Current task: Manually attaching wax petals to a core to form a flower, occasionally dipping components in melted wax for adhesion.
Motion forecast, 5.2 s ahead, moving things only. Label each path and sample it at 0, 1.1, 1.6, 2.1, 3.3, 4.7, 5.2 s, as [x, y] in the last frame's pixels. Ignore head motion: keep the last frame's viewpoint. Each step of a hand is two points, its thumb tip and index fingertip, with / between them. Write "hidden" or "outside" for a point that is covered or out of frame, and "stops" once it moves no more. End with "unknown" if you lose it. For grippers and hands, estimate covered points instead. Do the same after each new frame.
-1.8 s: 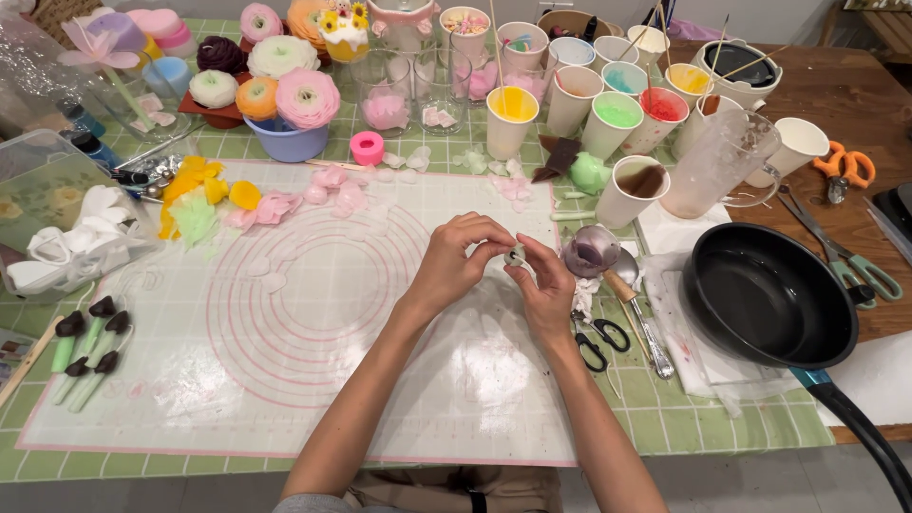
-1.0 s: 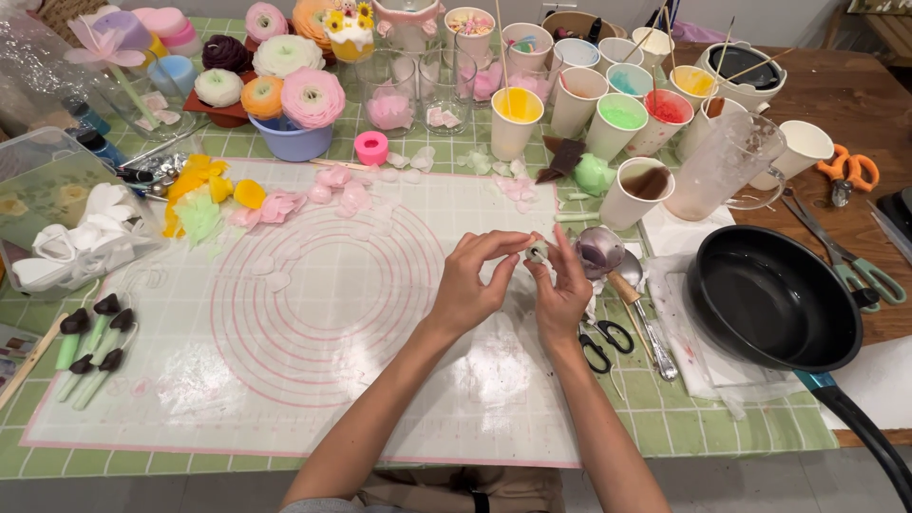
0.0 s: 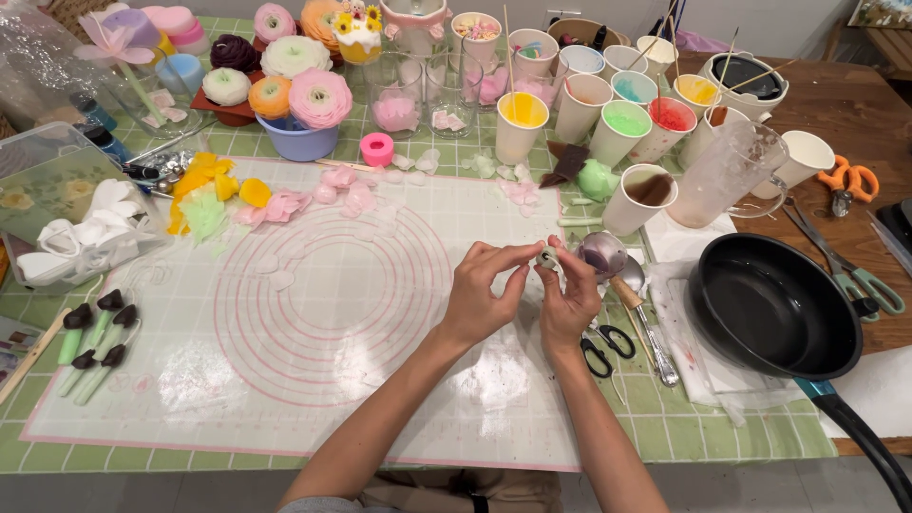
pale green wax flower bud with stem and wick: [547, 258] [558, 264] [552, 260] [536, 247] [535, 241] [531, 241] [553, 235]
thin pale wax petal: hidden hidden hidden hidden [620, 176] hidden [772, 226]
left hand: [523, 271]/[541, 246] [530, 284]/[553, 257] [526, 270]/[545, 244] [483, 164]/[478, 152] [614, 167]/[612, 151] [732, 299]/[742, 293] [757, 220]/[759, 215]
right hand: [543, 267]/[558, 251] [551, 269]/[568, 240] [543, 262]/[555, 238] [532, 253]/[537, 231] [545, 250]/[535, 235] [538, 250]/[532, 233] [556, 245]/[553, 228]

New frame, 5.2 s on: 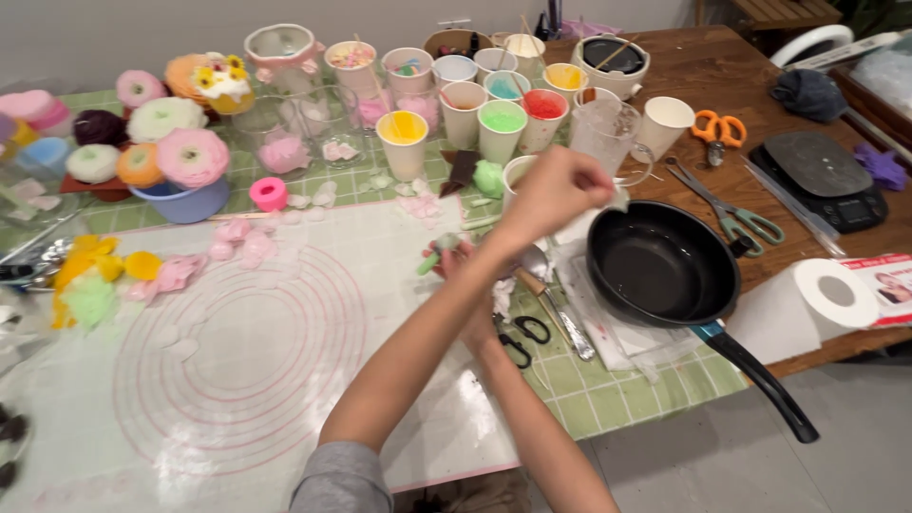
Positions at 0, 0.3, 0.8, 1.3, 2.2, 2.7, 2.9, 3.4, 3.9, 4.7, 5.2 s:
pale green wax flower bud with stem and wick: [443, 247] [449, 249] [414, 267] [402, 278] [416, 268] [415, 281] [417, 280] [427, 274] [425, 279] [423, 286] [421, 286]
thin pale wax petal: [618, 198] [425, 198] [403, 260] hidden hidden hidden hidden hidden hidden hidden hidden
left hand: [605, 195]/[607, 190] [422, 190]/[420, 182] [394, 259]/[395, 257] [385, 271]/[388, 267] [390, 281]/[398, 255] [395, 287]/[401, 269] [399, 286]/[402, 270] [406, 286]/[410, 267] [418, 295]/[408, 269] stops
right hand: [447, 256]/[443, 240] [445, 260]/[452, 239] [413, 281]/[421, 257] [408, 287]/[412, 251] [423, 276]/[435, 245] [418, 288]/[423, 267] [423, 288]/[429, 269] [433, 283]/[452, 260] [433, 286]/[443, 269] [434, 286]/[426, 264] [426, 283]/[420, 261]

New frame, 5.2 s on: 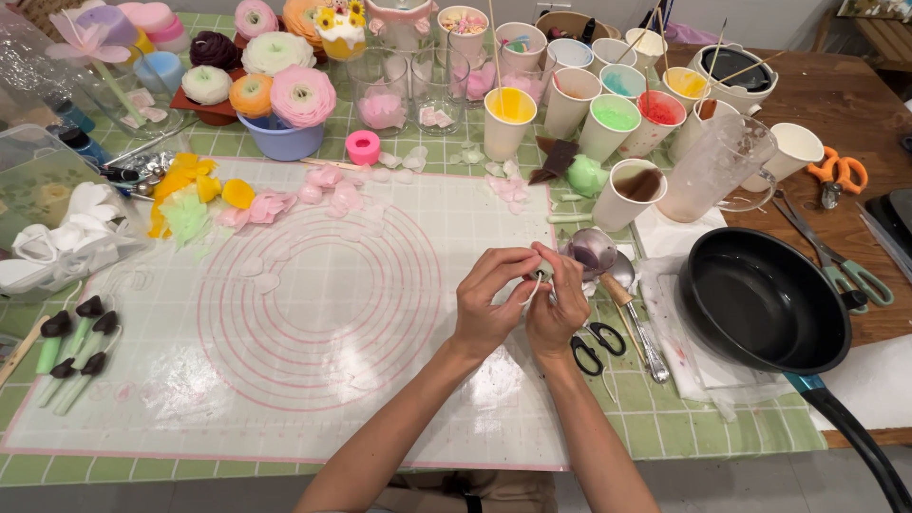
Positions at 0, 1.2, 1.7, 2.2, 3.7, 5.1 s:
pale green wax flower bud with stem and wick: [542, 272] [560, 245] [567, 241] [559, 245] [536, 245] [501, 267]
thin pale wax petal: hidden hidden hidden [608, 137] [783, 220] [494, 261]
left hand: [537, 281]/[536, 259] [439, 165]/[441, 154] [438, 159]/[443, 153] [597, 144]/[613, 126] [771, 214]/[772, 205] [484, 257]/[496, 252]
right hand: [539, 269]/[543, 246] [548, 252]/[558, 234] [560, 249]/[560, 237] [576, 249]/[555, 233] [553, 249]/[549, 243] [500, 279]/[508, 249]

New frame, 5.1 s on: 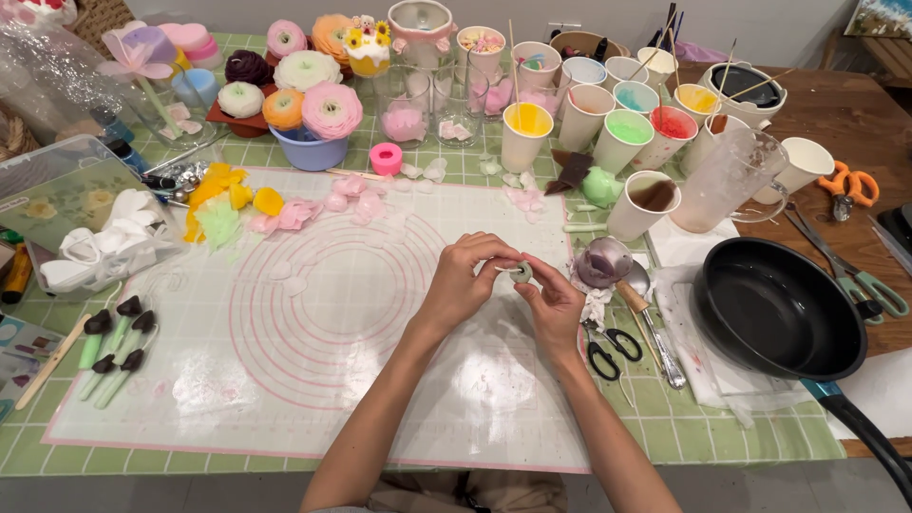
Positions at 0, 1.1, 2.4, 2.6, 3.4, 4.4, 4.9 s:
pale green wax flower bud with stem and wick: [520, 272] [543, 269] [558, 255] [559, 252] [557, 252] [538, 259] [537, 254]
thin pale wax petal: hidden hidden hidden hidden [477, 166] [628, 172] [621, 168]
left hand: [505, 261]/[517, 257] [536, 287]/[535, 263] [466, 202]/[466, 189] [467, 173]/[468, 166] [477, 162]/[478, 160] [617, 176]/[631, 167] [747, 297]/[751, 295]
right hand: [518, 284]/[526, 255] [541, 278]/[555, 262] [563, 263]/[566, 241] [568, 262]/[564, 239] [573, 257]/[552, 247] [547, 262]/[540, 247] [546, 261]/[538, 245]

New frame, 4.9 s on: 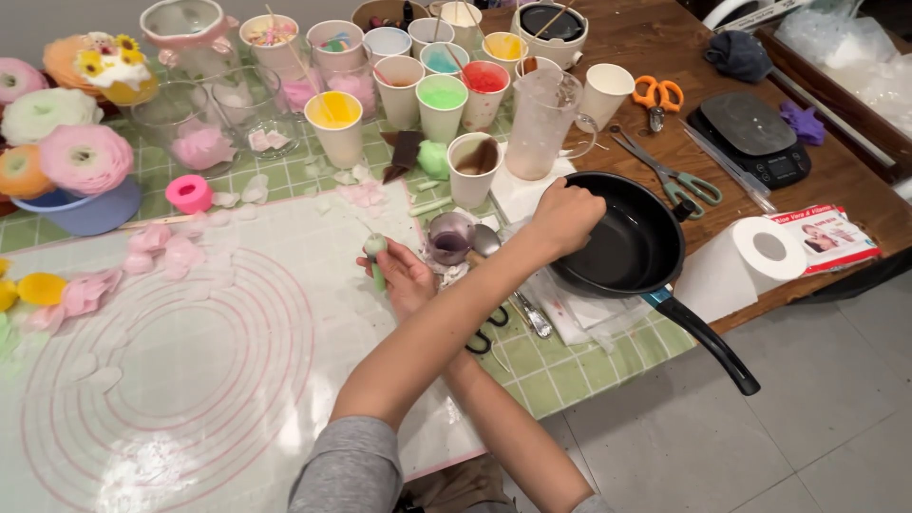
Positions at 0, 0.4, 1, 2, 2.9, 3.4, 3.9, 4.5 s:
pale green wax flower bud with stem and wick: [375, 249] [372, 247] [392, 233] [355, 259] [354, 266] [361, 266] [373, 260] [367, 267]
thin pale wax petal: [409, 142] [392, 142] [354, 142] [341, 255] hidden hidden hidden hidden
left hand: [580, 230]/[582, 228] [581, 231]/[588, 231] [357, 152]/[357, 140] [332, 253]/[339, 250] [334, 266]/[336, 254] [338, 270]/[344, 259] [345, 279]/[353, 255] [348, 286]/[347, 266]
right hand: [383, 254]/[375, 239] [382, 250]/[371, 237] [397, 244]/[396, 221] [357, 271]/[366, 234] [358, 278]/[367, 252] [364, 276]/[374, 255] [379, 267]/[388, 248] [376, 271]/[382, 253]

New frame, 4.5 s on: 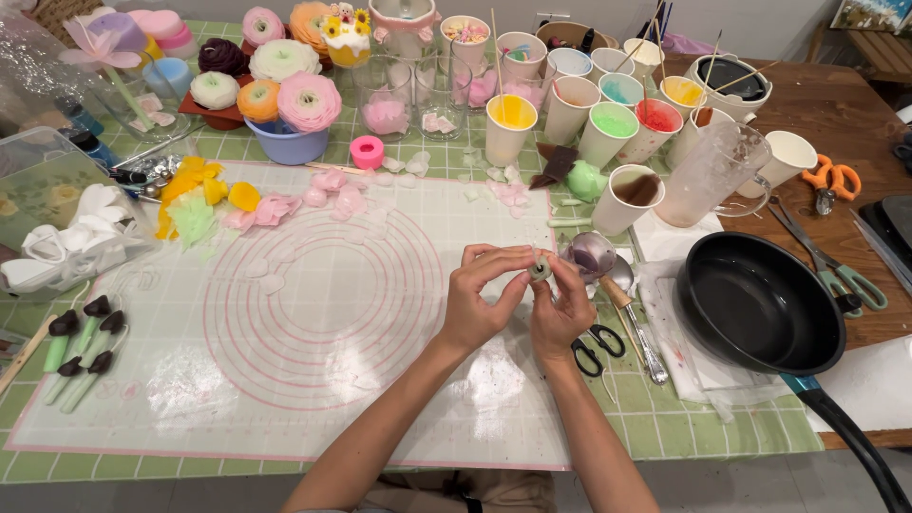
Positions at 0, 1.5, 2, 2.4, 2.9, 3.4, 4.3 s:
pale green wax flower bud with stem and wick: [539, 268] [534, 245] [528, 242] [526, 244] [527, 242] [551, 239] [498, 262]
thin pale wax petal: hidden [471, 148] [744, 242] [711, 212] [663, 171] [608, 122] [492, 255]
left hand: [528, 279]/[535, 261] [469, 145]/[469, 142] [737, 233]/[749, 228] [739, 279]/[744, 285] [736, 291]/[748, 291] [606, 117]/[605, 107] [486, 251]/[491, 247]
right hand: [533, 273]/[550, 259] [544, 253]/[534, 233] [531, 252]/[532, 232] [536, 251]/[526, 233] [537, 251]/[529, 232] [553, 252]/[555, 230] [494, 276]/[510, 242]

